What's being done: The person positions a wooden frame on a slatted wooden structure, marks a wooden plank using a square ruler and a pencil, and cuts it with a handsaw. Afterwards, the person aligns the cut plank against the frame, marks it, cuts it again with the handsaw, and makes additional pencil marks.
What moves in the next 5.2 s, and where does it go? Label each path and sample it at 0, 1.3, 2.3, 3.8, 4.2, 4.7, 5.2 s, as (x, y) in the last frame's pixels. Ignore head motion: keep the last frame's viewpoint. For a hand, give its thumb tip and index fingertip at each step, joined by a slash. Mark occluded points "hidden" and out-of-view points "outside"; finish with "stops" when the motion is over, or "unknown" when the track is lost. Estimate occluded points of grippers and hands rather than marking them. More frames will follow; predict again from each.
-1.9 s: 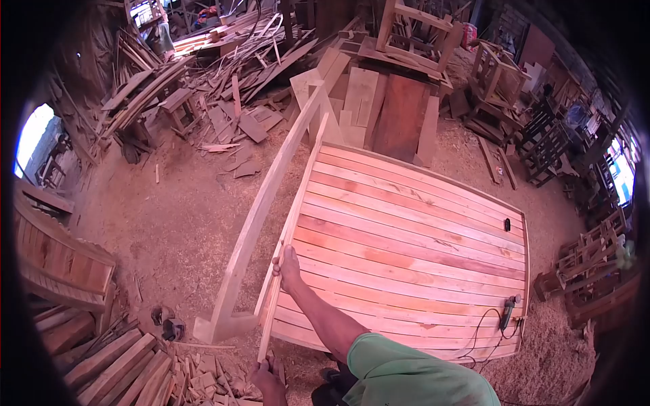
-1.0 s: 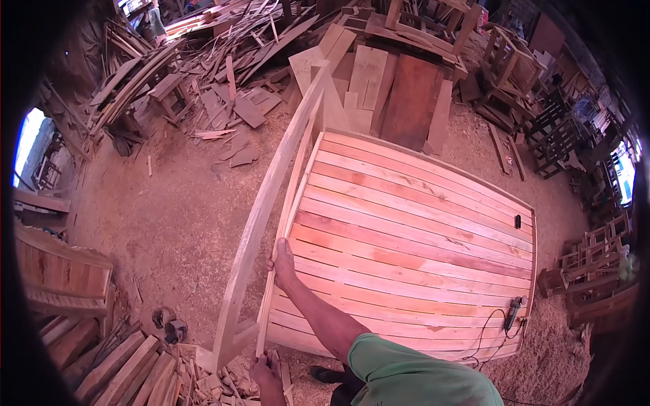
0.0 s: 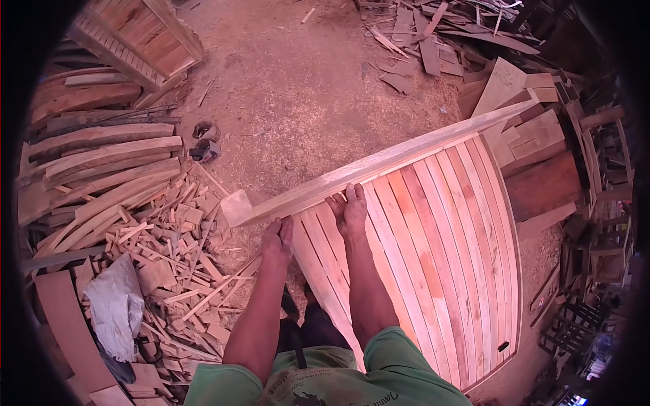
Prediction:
long pale wooden board: (362, 180) (391, 154) (414, 150) hidden hidden hidden hidden
left hand: (277, 219)/(279, 215) (267, 214)/(275, 212) (241, 326)/(237, 322) outside outside outside outside
right hand: (351, 185)/(347, 179) (373, 175)/(349, 165) (341, 300)/(346, 304) outside outside outside outside

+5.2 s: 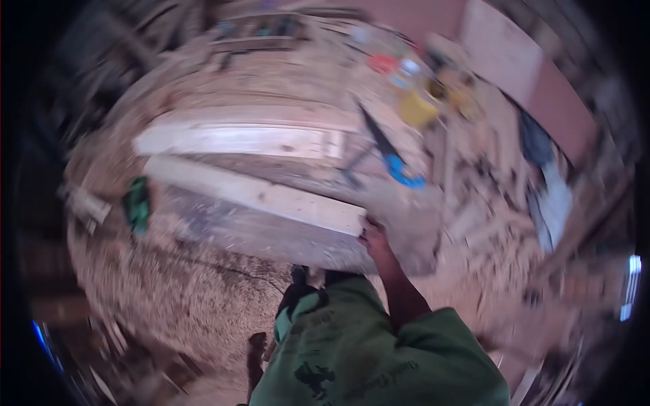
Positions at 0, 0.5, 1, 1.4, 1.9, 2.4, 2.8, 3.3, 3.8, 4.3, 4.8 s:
pale knotty plank with nail holes: (256, 195) (273, 211) (272, 211) (270, 202) (270, 208) (281, 208) stops
metal try square: (354, 163) (354, 163) (354, 163) (354, 163) (354, 163) (355, 165) (333, 166) (363, 221) (371, 226) stops
yellow pencil: hidden hidden hidden hidden hidden hidden (450, 311) (407, 291) (397, 269) (386, 223) (395, 257)
left hand: (265, 336)/(266, 332) (238, 242)/(233, 219) (297, 234)/(315, 204) (297, 222)/(311, 195) (320, 225)/(323, 197) (348, 175)/(325, 174) (316, 169)/(306, 168) (352, 200)/(363, 194) (366, 210)/(372, 199) (371, 218)/(372, 199) (370, 217)/(370, 200)
right hand: (360, 218)/(360, 217) (401, 315)/(398, 312) (371, 366)/(369, 364) (418, 347)/(415, 345) (540, 392)/(567, 359) (531, 388)/(548, 369) (441, 320)/(440, 318) (406, 306)/(407, 297) (396, 286)/(398, 274) (388, 234)/(390, 225) (401, 271)/(402, 262)

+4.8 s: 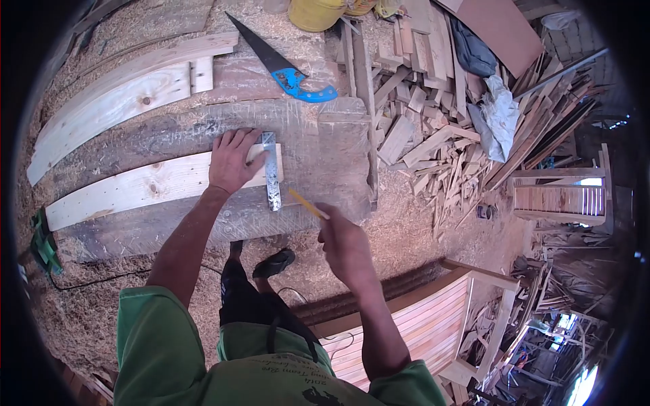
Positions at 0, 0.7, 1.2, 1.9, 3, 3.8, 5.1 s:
pale knotty plank with nail holes: (159, 183) (164, 178) (255, 148) (229, 154) (217, 154) (239, 155) (272, 142)
metal try square: (271, 166) (195, 103) stops
yellow pencil: (308, 205) (568, 324) (421, 197) (296, 124) (519, 170) hidden hidden
handsaw with blue handle: (279, 68) (279, 68) (279, 68) (279, 68) (279, 68) (279, 68) (440, 169)
left hand: (264, 155)/(258, 132) (166, 208)/(163, 155) (274, 166)/(277, 116) (273, 167)/(269, 119) (277, 169)/(273, 117) (274, 168)/(273, 119) (338, 144)/(332, 106)
right hand: (323, 225)/(321, 211) (556, 327)/(562, 315) unknown

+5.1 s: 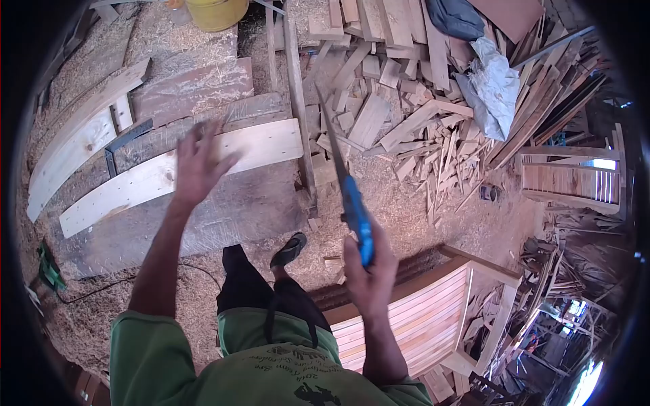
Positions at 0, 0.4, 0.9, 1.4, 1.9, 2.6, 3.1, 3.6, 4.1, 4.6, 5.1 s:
handsaw with blue handle: (344, 183) (311, 160) (310, 149) (301, 121) (298, 110) (298, 109) (297, 104) (296, 106) (296, 105) (297, 111) (298, 112)
left hand: (235, 160)/(216, 120) (284, 117)/(260, 101) (288, 117)/(262, 99) (286, 115)/(259, 99) (286, 114)/(261, 98) (275, 112)/(263, 112) (273, 113)/(262, 114) (273, 117)/(262, 117) (273, 109)/(263, 109) (273, 113)/(263, 113) (272, 121)/(262, 120)
right hand: (348, 240)/(362, 213) (323, 201)/(328, 183) (333, 195)/(329, 183) (314, 149)/(312, 145) (313, 134)/(313, 134) (308, 133)/(307, 137) (309, 138)/(308, 142) (306, 129)/(305, 133) (306, 118)/(306, 128) (310, 142)/(310, 148) (306, 131)/(304, 140)

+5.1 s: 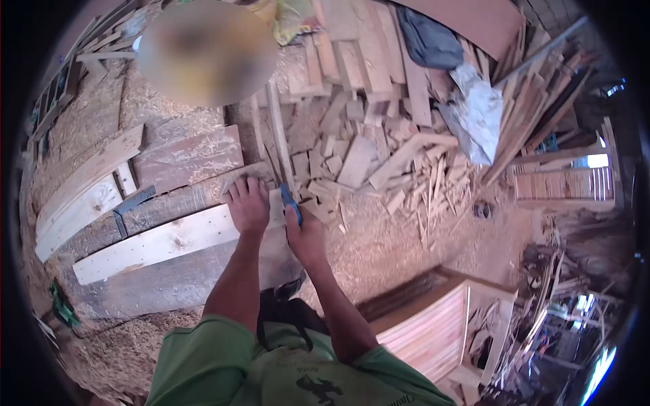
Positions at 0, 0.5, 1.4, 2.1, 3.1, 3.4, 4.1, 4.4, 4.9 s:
handsaw with blue handle: (283, 187) (284, 194) (287, 190) (300, 234) (303, 246) (283, 195) (301, 244) (284, 196) (283, 195)
right hand: (292, 209)/(292, 212) (299, 229)/(300, 227) (295, 211)/(297, 210) (317, 271)/(319, 263) (320, 285)/(323, 277) (292, 218)/(296, 218) (318, 281)/(320, 272) (291, 220)/(295, 219) (290, 220)/(294, 217)

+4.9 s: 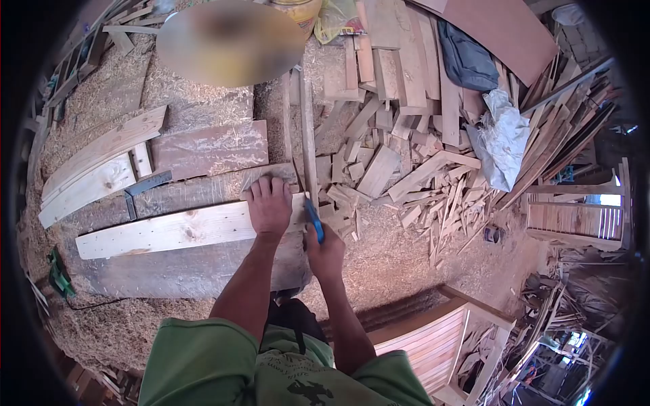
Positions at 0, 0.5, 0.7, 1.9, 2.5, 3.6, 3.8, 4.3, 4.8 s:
pale knotty plank with nail holes: (191, 228) (192, 228) (192, 229) (192, 227) (185, 230) (297, 367) (362, 381) (483, 333) (501, 393)
handsaw with blue handle: (308, 201) (309, 209) (321, 252) (314, 239) (248, 202) (228, 206) (228, 206) hidden hidden
left hand: (286, 184)/(277, 183) (286, 184)/(277, 183) (286, 185)/(278, 184) (285, 186)/(276, 183) (289, 188)/(279, 184) (345, 335)/(338, 320) (398, 345)/(392, 332) (501, 353)/(499, 337) (496, 383)/(497, 378)
right hand: (312, 228)/(315, 225) (313, 238)/(317, 237) (330, 287)/(332, 281) (318, 261)/(321, 262) (285, 253)/(278, 227) (332, 377)/(333, 358) (385, 384)/(383, 366) (439, 353)/(442, 345) (492, 371)/(489, 381)

